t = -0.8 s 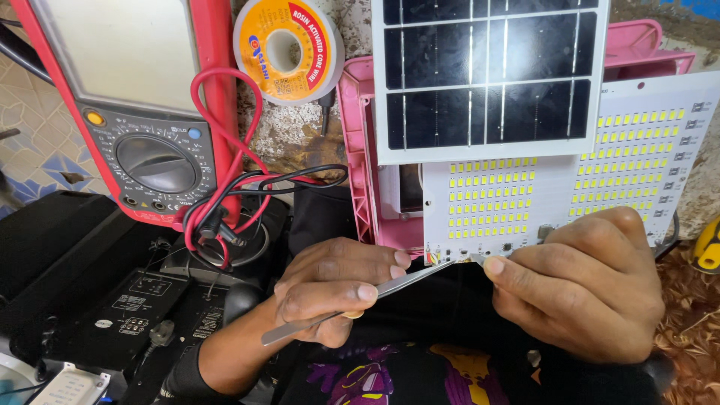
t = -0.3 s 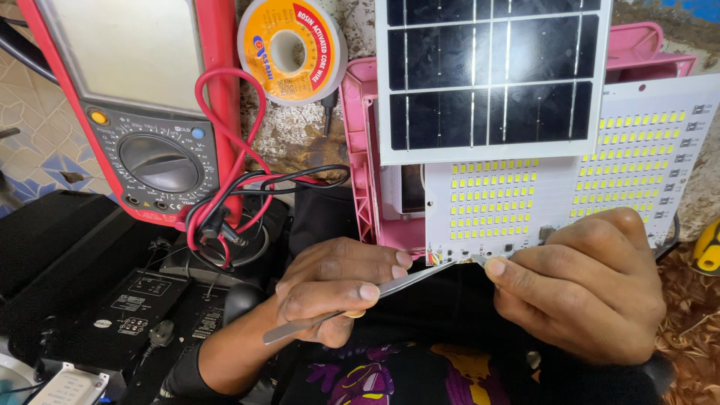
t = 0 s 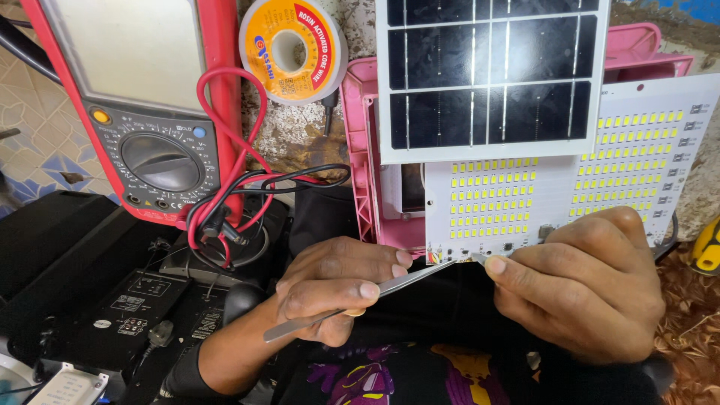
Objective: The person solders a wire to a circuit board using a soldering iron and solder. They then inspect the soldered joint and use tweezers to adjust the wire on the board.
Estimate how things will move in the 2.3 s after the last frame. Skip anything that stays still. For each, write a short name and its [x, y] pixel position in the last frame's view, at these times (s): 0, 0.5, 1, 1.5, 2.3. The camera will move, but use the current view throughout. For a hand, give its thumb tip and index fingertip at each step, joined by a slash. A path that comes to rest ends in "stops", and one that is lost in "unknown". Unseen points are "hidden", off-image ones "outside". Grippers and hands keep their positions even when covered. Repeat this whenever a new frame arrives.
left hand: [342, 317]/[367, 292] [343, 309]/[368, 292] [339, 315]/[365, 291] [342, 301]/[364, 290] [343, 298]/[365, 289]

